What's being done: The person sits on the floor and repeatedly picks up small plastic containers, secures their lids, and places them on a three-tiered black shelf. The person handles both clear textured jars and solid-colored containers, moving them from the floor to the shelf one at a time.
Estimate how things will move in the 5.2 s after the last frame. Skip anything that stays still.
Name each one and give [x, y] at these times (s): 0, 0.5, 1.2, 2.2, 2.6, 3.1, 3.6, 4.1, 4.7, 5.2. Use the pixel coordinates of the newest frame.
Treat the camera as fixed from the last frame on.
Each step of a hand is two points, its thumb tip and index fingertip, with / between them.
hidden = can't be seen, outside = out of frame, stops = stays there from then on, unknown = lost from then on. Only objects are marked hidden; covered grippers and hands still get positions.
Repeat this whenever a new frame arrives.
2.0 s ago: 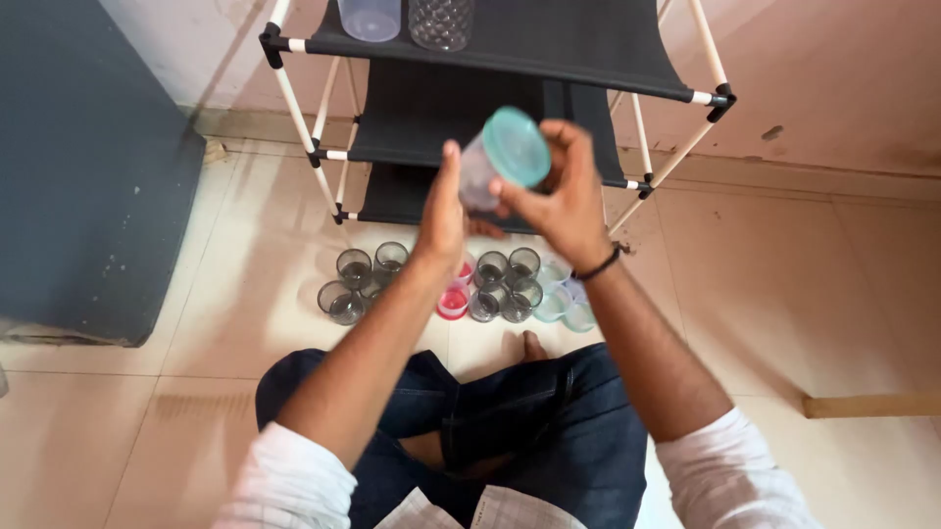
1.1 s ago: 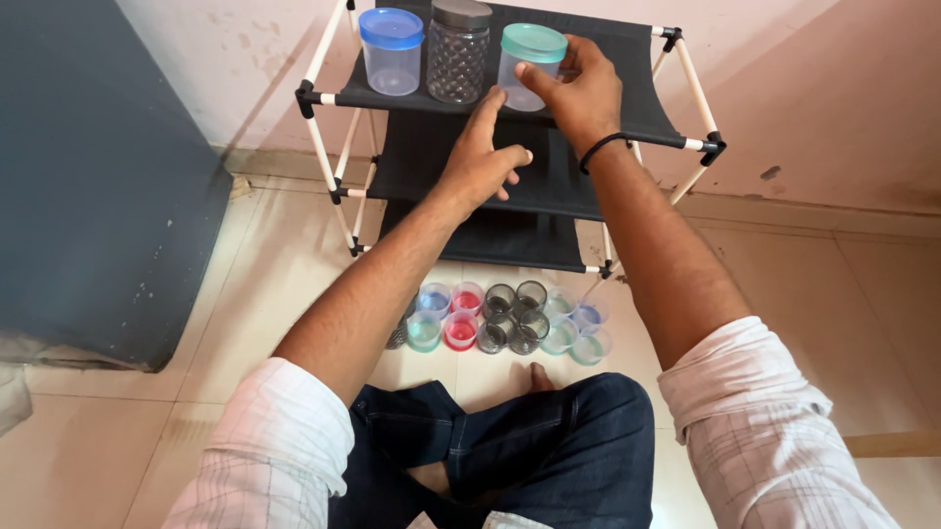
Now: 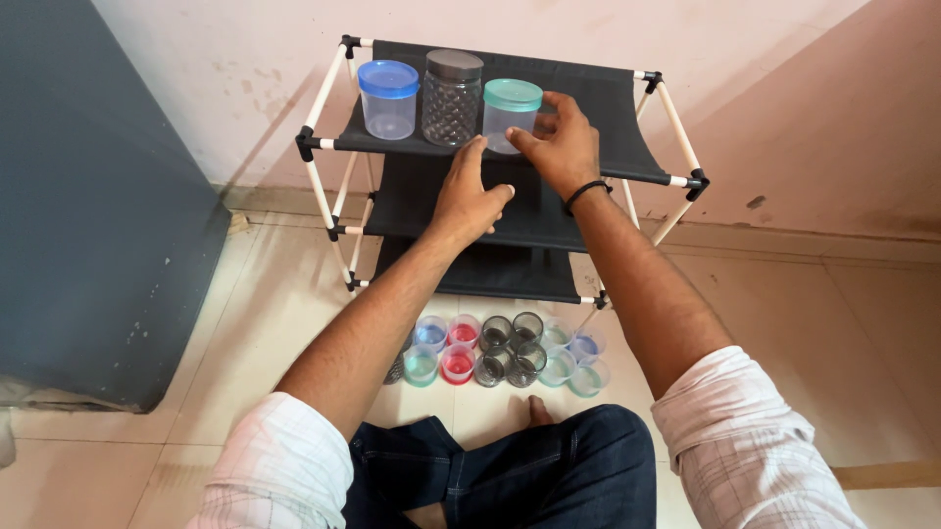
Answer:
clear container with teal lid: [510, 115] [504, 115] [487, 137] stops
smoky textured jar: [490, 370] [490, 370] [490, 370] [490, 370] [490, 370] [470, 364] [453, 375] [437, 369] [430, 364] [428, 365]
left hand: [507, 191]/[479, 136] [506, 189]/[476, 136] [501, 188]/[472, 136] [448, 361]/[444, 329] [434, 395]/[431, 367] [428, 411]/[428, 392] [425, 407]/[423, 394] [416, 389]/[421, 379] [407, 384]/[414, 375] [402, 383]/[414, 373]
right hand: [510, 135]/[547, 95] [516, 138]/[547, 97] [523, 138]/[545, 101] [493, 346]/[497, 328] [483, 377]/[485, 360] [470, 400]/[473, 379] [466, 388]/[471, 375] [476, 378]/[471, 366] [468, 445]/[463, 425] [469, 416]/[471, 396]

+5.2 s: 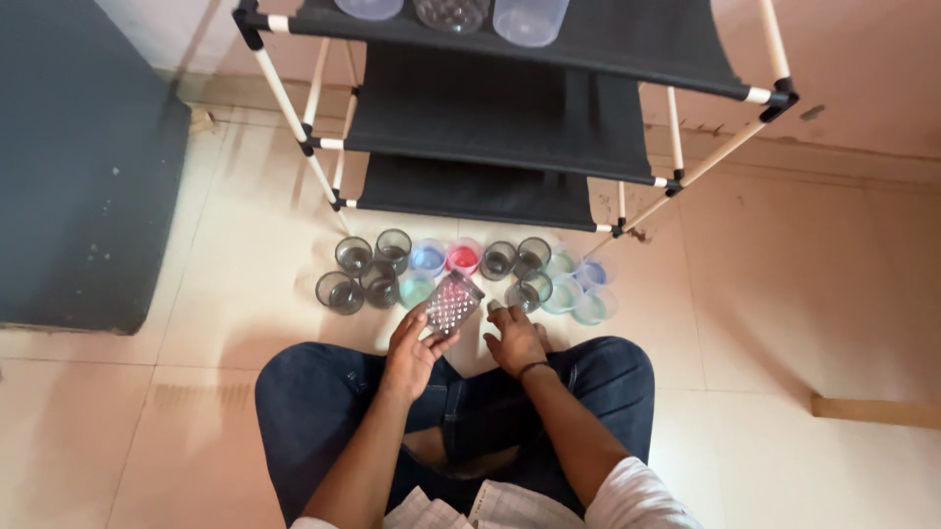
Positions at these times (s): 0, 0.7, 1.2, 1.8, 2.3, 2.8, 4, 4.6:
smoky textured jar: [451, 304] [465, 317] [488, 272] [483, 248] [482, 255] [477, 252] [468, 256] [468, 255]
dark grey jar lid: [496, 307] [532, 290] [536, 254] [529, 238] [529, 250] [524, 251] [511, 263] [511, 266]
left hand: [420, 316]/[433, 301] [427, 328]/[444, 310] [443, 278]/[451, 253] [448, 249]/[445, 228] [433, 240]/[454, 249] [436, 251]/[441, 225] [451, 258]/[443, 208] [455, 251]/[442, 204]
right hand: [491, 342]/[493, 320] [530, 307]/[527, 273] [545, 253]/[530, 227] [526, 270]/[519, 207] [525, 291]/[512, 216] [524, 292]/[516, 221] [494, 300]/[506, 228] [485, 296]/[505, 230]

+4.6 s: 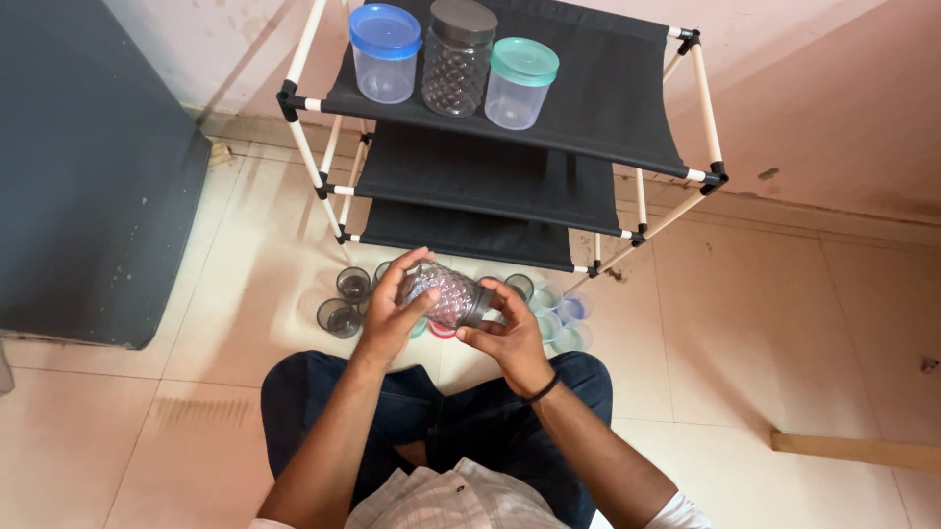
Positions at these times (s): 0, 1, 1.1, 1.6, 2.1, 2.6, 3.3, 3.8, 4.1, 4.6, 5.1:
smoky textured jar: [444, 295] [445, 300] [445, 299] [448, 299] [442, 308] [445, 313] [449, 309] [453, 315] [453, 307] [458, 315] [459, 316]
dark grey jar lid: [479, 306] [479, 312] [480, 310] [481, 312] [472, 323] [472, 322] [483, 307] [485, 319] [486, 311] stops
left hand: [434, 292]/[425, 252] [439, 291]/[430, 259] [441, 293]/[430, 258] [439, 290]/[431, 258] [431, 290]/[430, 269] [424, 285]/[435, 282] [426, 290]/[431, 279] [430, 289]/[444, 292] [425, 289]/[433, 277] [435, 288]/[454, 291] [438, 288]/[460, 292]
right hand: [456, 330]/[475, 276] [458, 342]/[479, 286] [463, 337]/[480, 285] [462, 339]/[484, 287] [458, 348]/[474, 300] [471, 345]/[462, 313] [475, 341]/[471, 284] [494, 350]/[466, 318] [484, 348]/[468, 303] [490, 356]/[481, 296] [506, 339]/[479, 315]

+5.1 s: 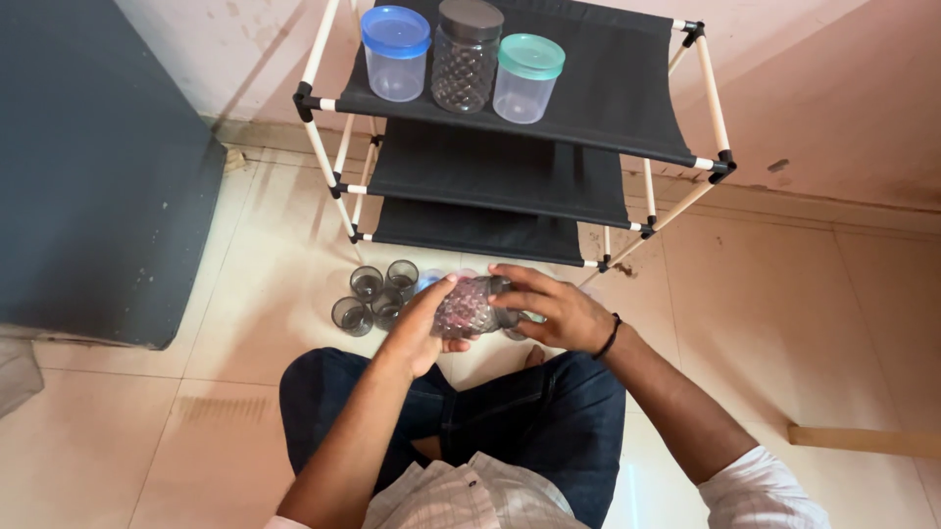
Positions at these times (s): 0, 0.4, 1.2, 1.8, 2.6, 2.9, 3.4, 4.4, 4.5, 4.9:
left hand: [448, 278]/[470, 282] [448, 274]/[465, 279] [447, 273]/[457, 279] [441, 268]/[462, 283] [458, 283]/[452, 268] [455, 275]/[451, 268] [441, 267]/[461, 283] [466, 290]/[448, 273] [468, 296]/[445, 274] [460, 276]/[472, 280]
right hand: [516, 327]/[489, 302] [512, 332]/[498, 308] [517, 324]/[496, 288] [514, 320]/[495, 302] [510, 306]/[497, 263] [510, 320]/[496, 256] [509, 328]/[487, 278] [505, 269]/[507, 273] [506, 262]/[508, 281] [500, 318]/[506, 254]

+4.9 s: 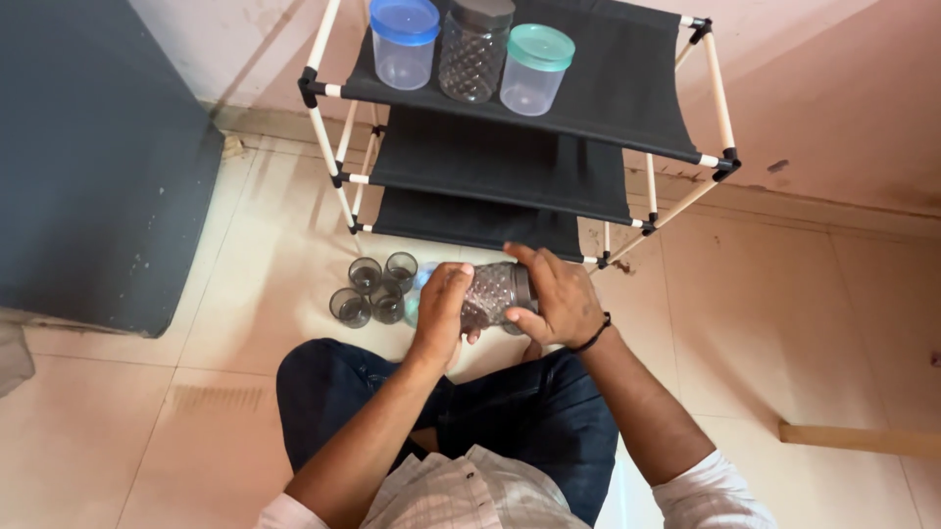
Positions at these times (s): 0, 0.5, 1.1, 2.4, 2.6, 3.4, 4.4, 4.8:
smoky textured jar: [490, 295] [488, 295] [577, 188] [617, 72] [617, 70] [582, 98] stops
dark grey jar lid: [525, 292] [527, 290] [623, 162] [645, 25] [642, 22] [633, 36] hidden hidden
left hand: [465, 267]/[475, 271] [461, 278]/[472, 272] [551, 208]/[544, 173] [609, 138]/[592, 74] [611, 141]/[592, 77] [530, 216]/[516, 163] [359, 284]/[348, 272] [335, 302]/[322, 291]
right hand: [505, 311]/[512, 246] [507, 297]/[515, 258] [565, 223]/[603, 166] [613, 92]/[664, 58] [613, 92]/[664, 57] [557, 207]/[597, 169] [428, 305]/[433, 284] [423, 321]/[426, 299]

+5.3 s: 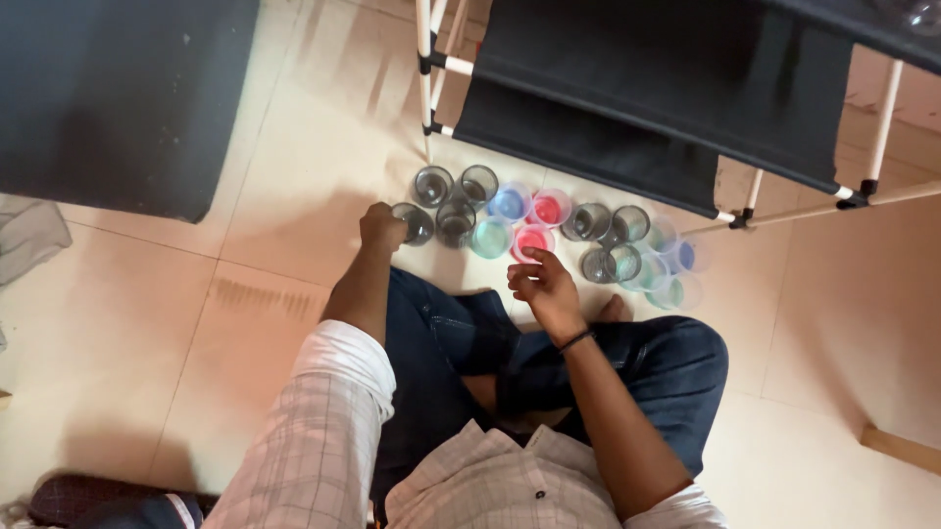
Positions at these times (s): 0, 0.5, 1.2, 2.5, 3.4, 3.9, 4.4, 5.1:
smoky textured jar: [410, 225] [407, 233] [410, 237] [554, 307] [589, 291] [589, 300] [596, 317] [599, 322]
dark grey jar lid: hidden hidden hidden [580, 292] [621, 294] [623, 298] [630, 310] [630, 314]
left hand: [399, 225]/[393, 218] [401, 226]/[399, 219] [395, 220]/[394, 225] [515, 293]/[529, 255] [578, 280]/[544, 228] [592, 294]/[537, 224] [547, 260]/[564, 251] [562, 271]/[558, 251]
right hand: [517, 280]/[523, 252] [517, 282]/[523, 255] [529, 285]/[533, 259] [599, 275]/[559, 259] [598, 330]/[627, 262] [592, 330]/[625, 255] [606, 348]/[620, 293] [607, 349]/[634, 286]

